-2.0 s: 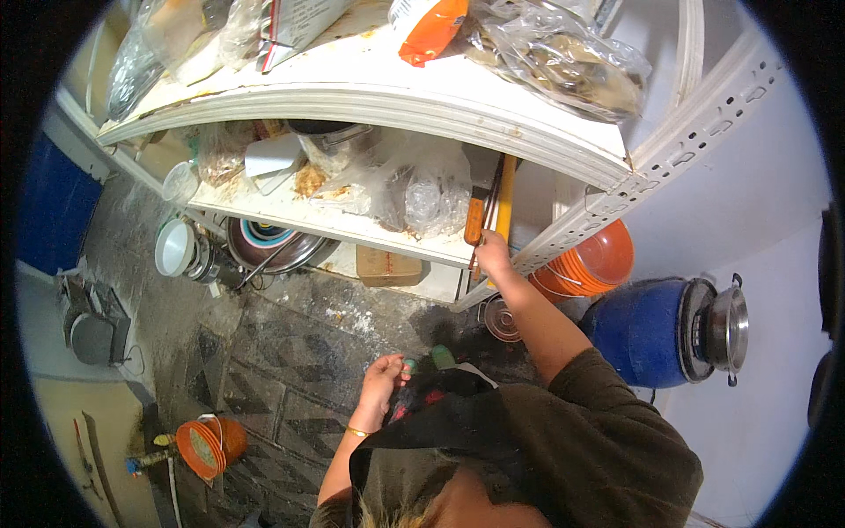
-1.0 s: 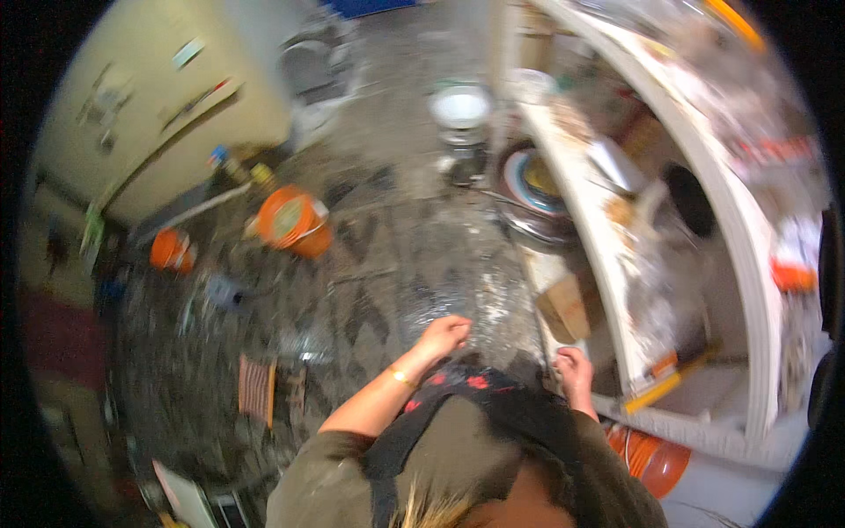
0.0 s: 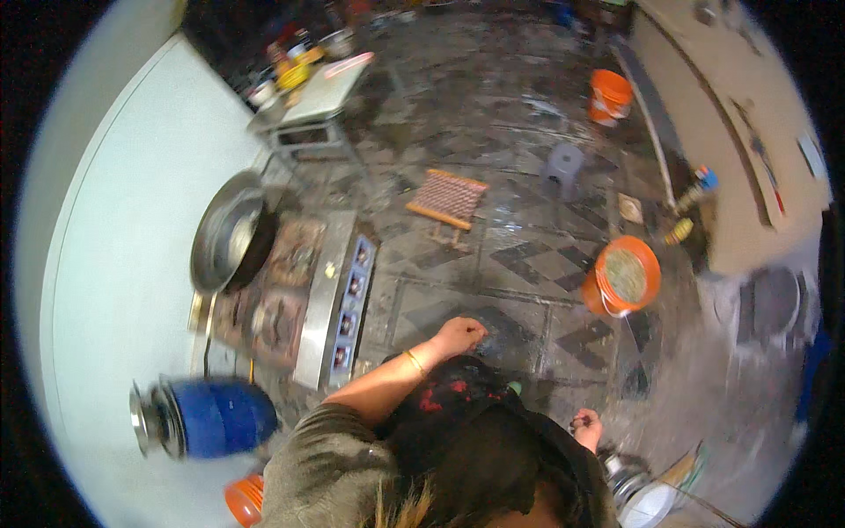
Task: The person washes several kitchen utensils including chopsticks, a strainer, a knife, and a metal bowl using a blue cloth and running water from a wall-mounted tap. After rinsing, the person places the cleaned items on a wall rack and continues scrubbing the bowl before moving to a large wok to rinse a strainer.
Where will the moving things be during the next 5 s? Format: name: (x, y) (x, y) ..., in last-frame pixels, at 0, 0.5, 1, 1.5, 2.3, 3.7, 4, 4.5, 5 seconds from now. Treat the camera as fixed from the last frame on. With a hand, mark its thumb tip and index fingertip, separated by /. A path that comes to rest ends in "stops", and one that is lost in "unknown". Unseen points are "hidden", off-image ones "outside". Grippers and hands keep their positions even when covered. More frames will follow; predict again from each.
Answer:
large black wok: (234, 234) (234, 234) (234, 234) (234, 234) (234, 234) (244, 224) (249, 211) (261, 200) (261, 203)
long-handled metal mesh strainer: (242, 239) (242, 239) (242, 239) (242, 239) (242, 239) (245, 231) (254, 217) (262, 208) (264, 208)
off-white cloth: (242, 238) (242, 238) (242, 238) (242, 238) (242, 238) (241, 230) (251, 216) (261, 203) (263, 203)
left hand: (481, 334)/(483, 335) (413, 309)/(414, 313) (389, 251)/(389, 255) (352, 275)/(354, 277) (270, 284)/(271, 288) (243, 297)/(241, 302) (240, 293)/(239, 296) (227, 297)/(225, 300) (229, 292)/(227, 298)
right hand: (577, 418)/(578, 414) (554, 323)/(553, 317) (573, 317)/(575, 318) (514, 186)/(516, 188) (357, 162)/(359, 163) (251, 175)/(252, 169) (275, 155)/(276, 152) (302, 143)/(305, 138) (306, 141)/(311, 134)

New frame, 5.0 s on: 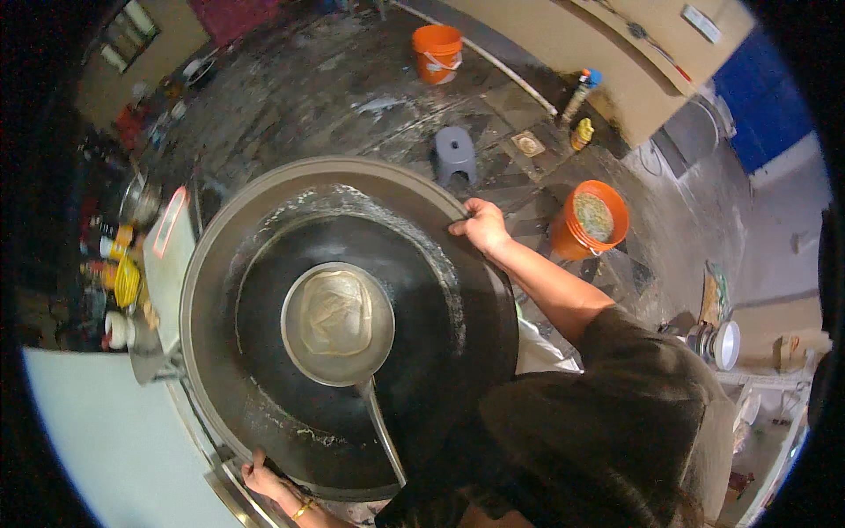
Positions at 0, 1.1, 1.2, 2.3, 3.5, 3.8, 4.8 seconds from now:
large black wok: (349, 327) (210, 301) (209, 300) (249, 288) (298, 284) (302, 279) (316, 272)
long-handled metal mesh strainer: (338, 325) (213, 296) (213, 294) (251, 279) (299, 257) (302, 255) (318, 249)
off-white cloth: (335, 314) (220, 286) (220, 285) (255, 272) (302, 252) (305, 250) (320, 247)
left hand: (258, 450)/(255, 460) (132, 301)/(123, 306) (131, 296)/(123, 301) (150, 303)/(147, 303) (202, 282)/(202, 285) (212, 295)/(209, 297) (241, 441)/(247, 445)
right hand: (451, 228)/(457, 217) (355, 315)/(368, 305) (354, 314)/(367, 305) (391, 284)/(402, 279) (403, 254)/(415, 255) (408, 263)/(421, 264) (371, 439)/(373, 430)

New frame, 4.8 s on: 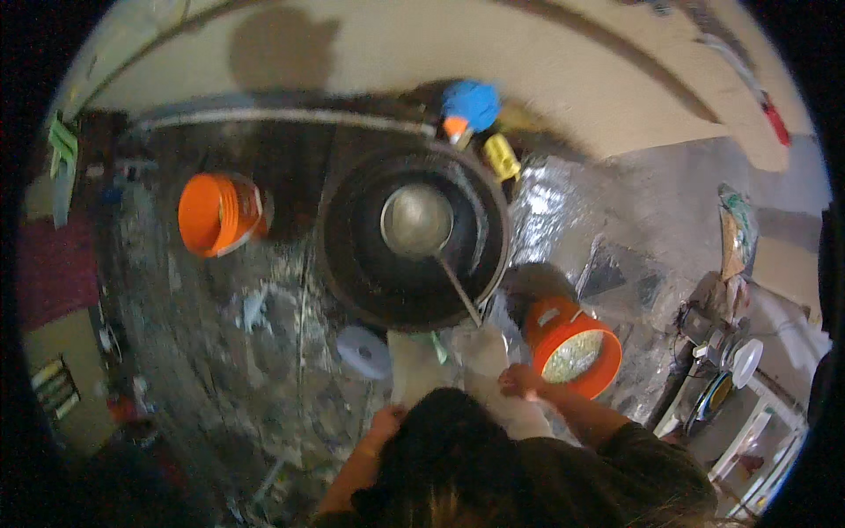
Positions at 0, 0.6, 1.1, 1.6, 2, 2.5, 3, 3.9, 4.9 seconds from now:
long-handled metal mesh strainer: (416, 220) (416, 220) (416, 220) (416, 220) (416, 220) (424, 225) (409, 212) (431, 229) (425, 186)
off-white cloth: (416, 215) (416, 215) (416, 215) (416, 215) (416, 215) (428, 220) (413, 204) (444, 213) (470, 246)
steel wool scrubber: outside outside outside (426, 335) (455, 285) (457, 280) (409, 236) (424, 249) (486, 193)
left hand: (401, 418)/(403, 417) (358, 419)/(360, 418) (320, 395)/(322, 392) (276, 364)/(280, 363) (353, 280)/(354, 277) (374, 250)/(377, 243) (384, 248)/(385, 243) (365, 269)/(372, 264) (355, 229)/(370, 220)
right hand: (501, 394)/(501, 385) (623, 38)/(631, 0) outside (419, 342)/(430, 326) (445, 289)/(456, 274) (454, 290)/(452, 275) (405, 258)/(404, 243) (412, 257)/(433, 234) (468, 207)/(475, 193)

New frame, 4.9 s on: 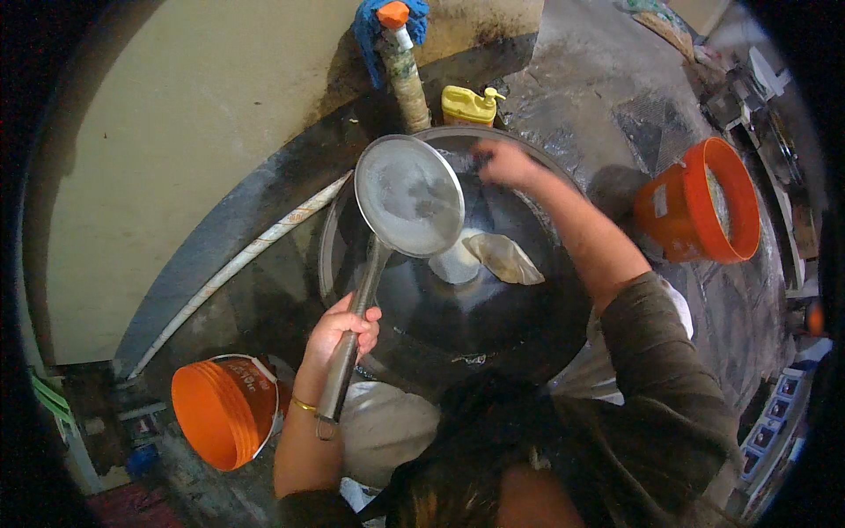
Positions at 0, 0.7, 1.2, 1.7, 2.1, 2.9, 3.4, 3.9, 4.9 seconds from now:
long-handled metal mesh strainer: (409, 195) (458, 207) (457, 207) (452, 187) (448, 203) (432, 198) (433, 198) (438, 201) (440, 207)
steel wool scrubber: (481, 161) (444, 18) (442, 21) (454, 55) (455, 172) (423, 227) (432, 240) (465, 217) (452, 243)
left hand: (360, 324)/(372, 295) (406, 296)/(415, 285) (423, 306)/(418, 298) (423, 294)/(418, 285) (416, 300)/(408, 291) (401, 298)/(394, 288) stops
right hand: (484, 178)/(476, 159) (399, 22)/(401, 2) (398, 19)/outside (419, 48)/(430, 25) (451, 180)/(456, 164) (420, 230)/(427, 217) (436, 231)/(435, 226) (457, 230)/(450, 225) (460, 245)/(454, 238)

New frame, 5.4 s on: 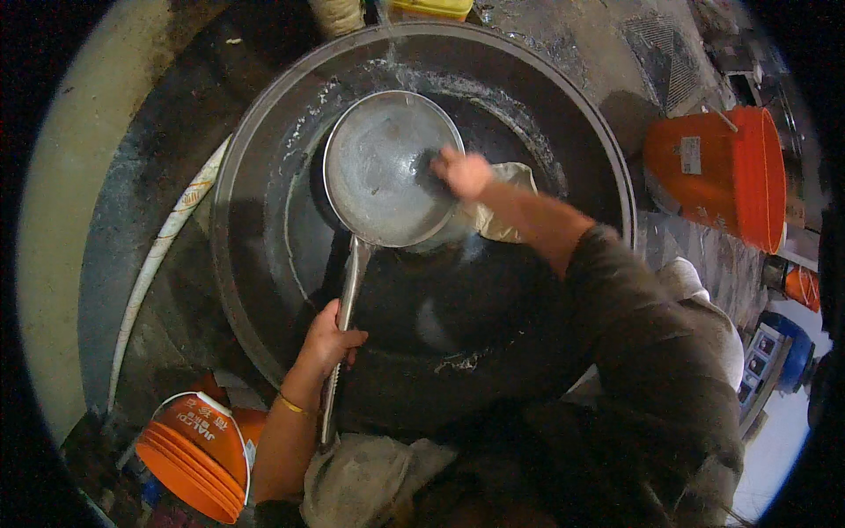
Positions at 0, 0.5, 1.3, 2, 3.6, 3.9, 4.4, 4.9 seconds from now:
long-handled metal mesh strainer: (393, 169) (396, 170) (398, 175) (410, 177) (406, 176) (405, 175) (402, 122) (418, 73)
steel wool scrubber: (430, 168) (408, 178) (330, 181) (367, 143) (351, 185) (424, 142) (459, 191) (459, 191)
left hand: (366, 336)/(360, 311) (367, 337)/(360, 313) (371, 337)/(363, 315) (377, 339)/(370, 319) (374, 339)/(368, 320) (373, 338)/(367, 314) (311, 330)/(295, 290) (296, 193)/(333, 172)
right hand: (444, 173)/(427, 160) (432, 175)/(420, 158) (344, 179)/(345, 177) (373, 163)/(371, 157) (393, 165)/(378, 151) (424, 157)/(423, 150) (485, 31)/(463, 53) (544, 24)/(501, 1)

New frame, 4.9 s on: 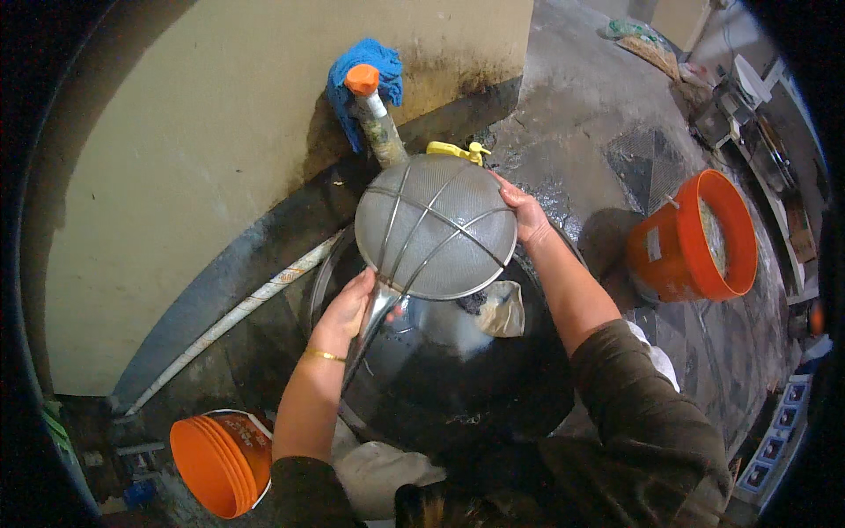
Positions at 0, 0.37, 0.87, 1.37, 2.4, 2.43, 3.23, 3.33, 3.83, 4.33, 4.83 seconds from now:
long-handled metal mesh strainer: (436, 227) (424, 215) (408, 232) (414, 224) (403, 231) (403, 232) (413, 225) (418, 234) (419, 246) (416, 237) (406, 233)
steel wool scrubber: (471, 302) (471, 302) (471, 302) (471, 302) (475, 304) (474, 299) (353, 236) (377, 179) (386, 178) (361, 233) (395, 193)
left hand: (378, 276)/(394, 272) (409, 260)/(412, 247) (400, 280)/(401, 262) (398, 282)/(401, 267) (389, 278)/(393, 264) (391, 278)/(394, 263) (409, 267)/(409, 251) (412, 278)/(413, 259) (406, 293)/(407, 276) (405, 280)/(405, 263) (390, 284)/(390, 259)
right hand: (502, 189)/(484, 174) (469, 174)/(467, 168) (387, 186)/(395, 162) (462, 170)/(460, 172) (475, 311)/(474, 301) (478, 305)/(478, 296) (366, 234)/(377, 225) (386, 181)/(401, 174) (391, 179)/(401, 172) (368, 237)/(377, 226) (403, 194)/(407, 191)

